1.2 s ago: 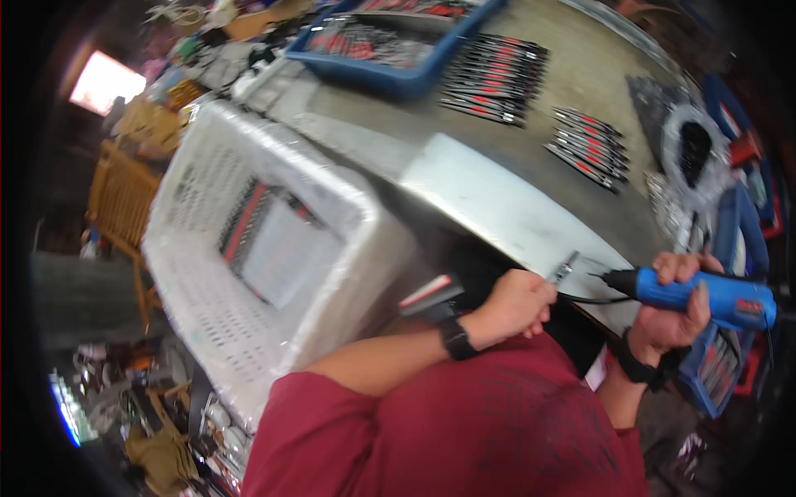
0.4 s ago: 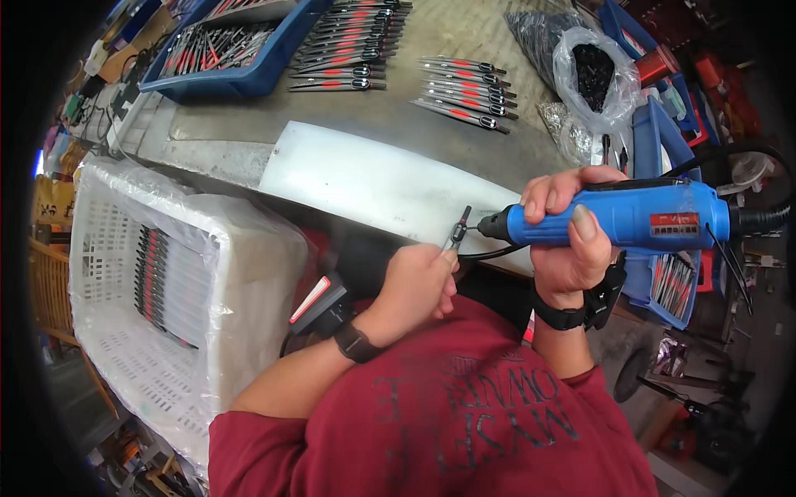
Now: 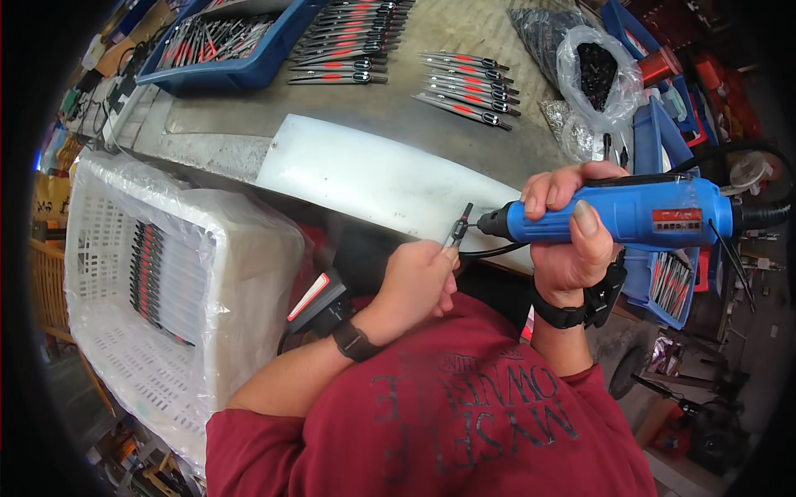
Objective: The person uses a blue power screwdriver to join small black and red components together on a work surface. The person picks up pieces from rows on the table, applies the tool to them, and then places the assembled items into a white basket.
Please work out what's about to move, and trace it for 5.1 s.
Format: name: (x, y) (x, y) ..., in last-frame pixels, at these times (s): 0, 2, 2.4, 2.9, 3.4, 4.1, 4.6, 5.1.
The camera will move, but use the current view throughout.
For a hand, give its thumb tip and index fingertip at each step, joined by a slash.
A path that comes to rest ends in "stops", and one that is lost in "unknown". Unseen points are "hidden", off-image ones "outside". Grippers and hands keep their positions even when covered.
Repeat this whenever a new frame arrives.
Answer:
blue power screwdriver: (616, 212) (604, 173) (590, 147) (621, 179) (664, 234) (658, 231) stops
silver, black and red drawing compass: hidden hidden (457, 236) (456, 229) (452, 111) (461, 97) hidden hidden
right hand: (570, 208)/(596, 154) (513, 180)/(546, 128) (477, 163)/(506, 120) (525, 174)/(570, 127) (640, 217)/(654, 187) (639, 228)/(655, 186) (637, 224)/(651, 184) (644, 227)/(650, 183)

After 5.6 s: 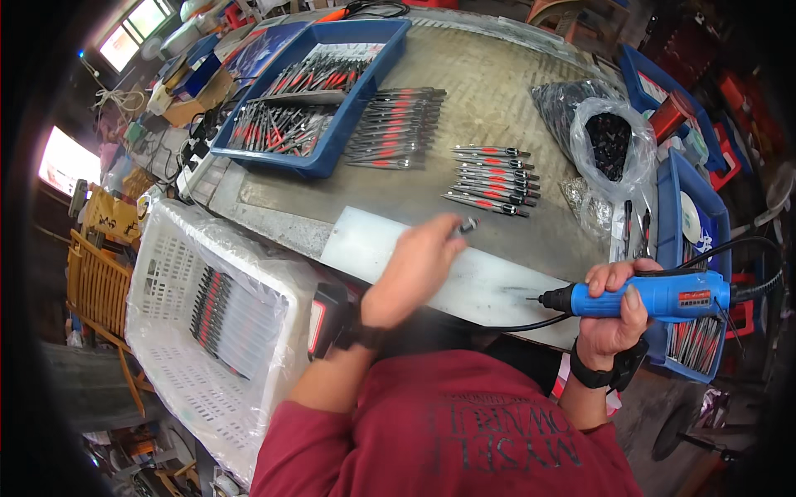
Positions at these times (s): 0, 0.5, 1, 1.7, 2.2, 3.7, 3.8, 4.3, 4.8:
blue power screwdriver: (645, 296) (643, 300) (623, 299) (603, 296) (605, 295) (588, 296) (588, 295) (585, 294) (562, 251)
silver, black and red drawing compass: (458, 231) (472, 314) (475, 308) stops
left hand: (458, 240)/(455, 221) (467, 327)/(465, 340) (472, 319)/(474, 337) (472, 316)/(476, 336) (466, 308)/(472, 335) (474, 319)/(476, 338) stops
right hand: (629, 297)/(646, 253) (619, 295)/(639, 253) (582, 295)/(614, 249) (558, 304)/(592, 246) (560, 302)/(592, 245) (538, 305)/(572, 248) (537, 304)/(571, 247) (517, 298)/(546, 247) (489, 268)/(513, 235)

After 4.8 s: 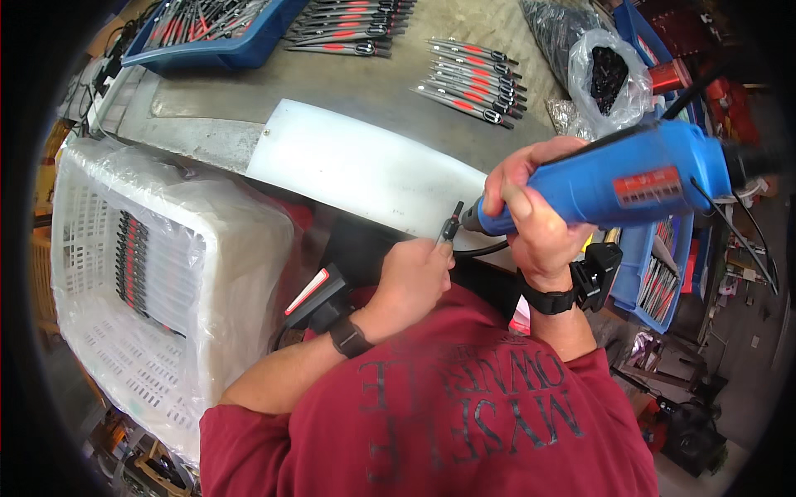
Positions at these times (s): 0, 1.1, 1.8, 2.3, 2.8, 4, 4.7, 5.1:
blue power screwdriver: (602, 183) (609, 208) (585, 146) (639, 216) (659, 259) (651, 261) stops
silver, black and red drawing compass: (448, 231) (449, 228) (447, 233) (447, 225) (452, 79) hidden hidden hidden
silver, black and red drawing compass: (338, 48) (338, 48) (338, 48) (338, 48) (338, 48) (338, 48) (354, 53) (353, 53)
left hand: (444, 245)/(447, 271) (448, 240)/(449, 264) (445, 248)/(445, 276) (445, 238)/(447, 262) (452, 91)/(441, 79) (348, 39)/(347, 28) (347, 42)/(350, 29) (345, 46)/(349, 30)
right hand: (501, 187)/(535, 148) (520, 202)/(559, 143) (454, 181)/(482, 133) (569, 194)/(610, 152) (639, 245)/(656, 215) (640, 263)/(652, 220) stops

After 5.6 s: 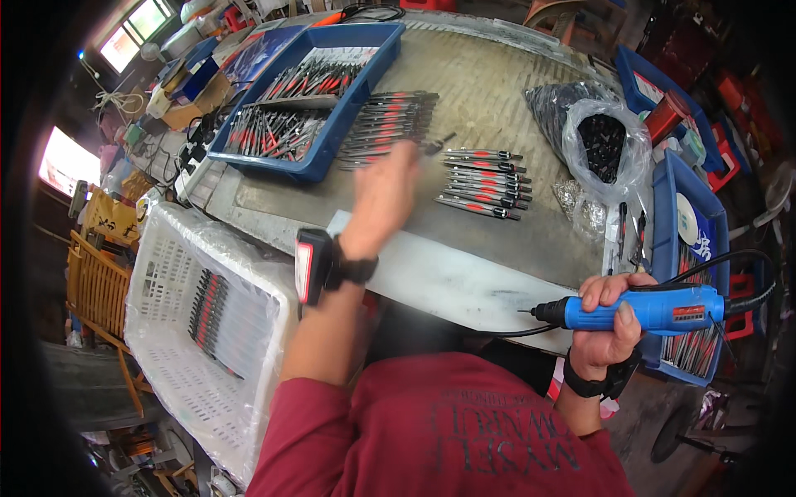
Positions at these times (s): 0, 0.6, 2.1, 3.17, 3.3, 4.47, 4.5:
blue power screwdriver: (638, 311) (636, 313) (572, 301) (557, 277) (551, 254) (559, 281) (559, 281)
silver, black and red drawing compass: (422, 152) (467, 316) (471, 311) stops
left hand: (413, 170)/(410, 152) (461, 333)/(463, 344) (470, 325)/(472, 342) (469, 330)/(470, 350) (471, 329)/(470, 349) stops
right hand: (625, 313)/(638, 269) (618, 309)/(639, 266) (528, 307)/(567, 251) (484, 280)/(515, 242) (478, 273)/(506, 238) (499, 285)/(526, 238) (498, 285)/(526, 238)

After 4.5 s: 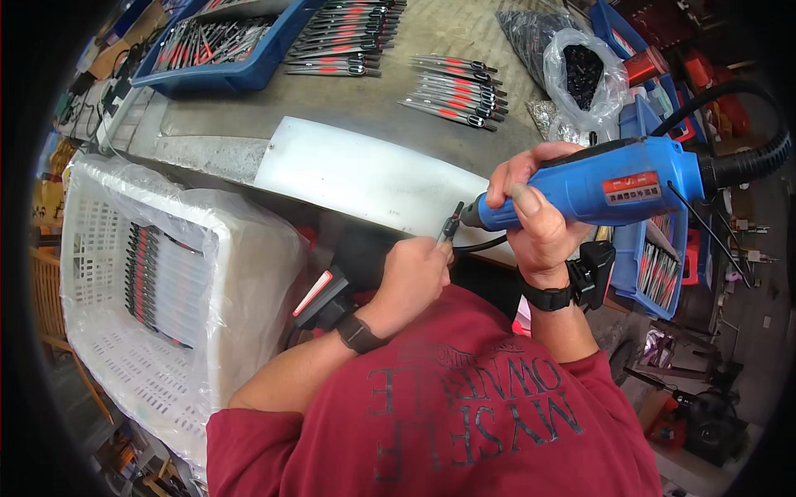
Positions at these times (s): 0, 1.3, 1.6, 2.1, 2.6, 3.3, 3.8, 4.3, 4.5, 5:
blue power screwdriver: (588, 186) (642, 226) (644, 229) (635, 233) (608, 195) (537, 157) (559, 160) stops
silver, black and red drawing compass: (449, 229) (446, 220) (451, 167) (457, 82) (470, 97) (474, 141) (482, 146) (498, 152) stops
left hand: (446, 245)/(447, 267) (443, 238)/(444, 257) (451, 187)/(454, 204) (456, 92)/(448, 79) (467, 104)/(461, 93) (472, 159)/(467, 149) (490, 139)/(484, 139) (504, 155)/(502, 157) (498, 154)/(500, 157) (501, 159)/(496, 164)
right hand: (509, 189)/(535, 141) (612, 209)/(634, 174) (620, 220)/(640, 188) (613, 227)/(628, 195) (589, 192)/(591, 170) (526, 160)/(568, 146) (498, 186)/(498, 183) (498, 189)/(496, 204) (503, 191)/(498, 199) (519, 195)/(517, 201)

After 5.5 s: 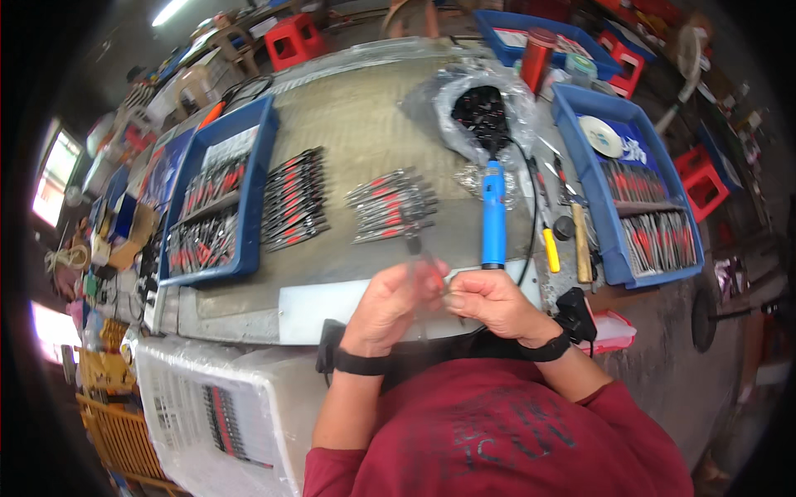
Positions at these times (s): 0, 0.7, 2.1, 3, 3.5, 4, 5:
silver, black and red drawing compass: (420, 271) (416, 258) (407, 262) (416, 263) (412, 270) (403, 268) (401, 271)
small yellow-handled screwdriver: (549, 240) hidden (470, 281) (467, 286) (464, 300) (455, 291) (453, 292)
left hand: (411, 286)/(438, 273) (421, 269)/(431, 272) (414, 272)/(415, 255) (419, 272)/(413, 252) (409, 281)/(407, 263) (402, 280)/(399, 262) (399, 280)/(398, 266)
right hand: (447, 302)/(446, 310) (531, 229)/(532, 227) (479, 292)/(470, 266) (471, 297)/(465, 274) (466, 298)/(450, 302) (451, 301)/(458, 297) (447, 301)/(465, 304)

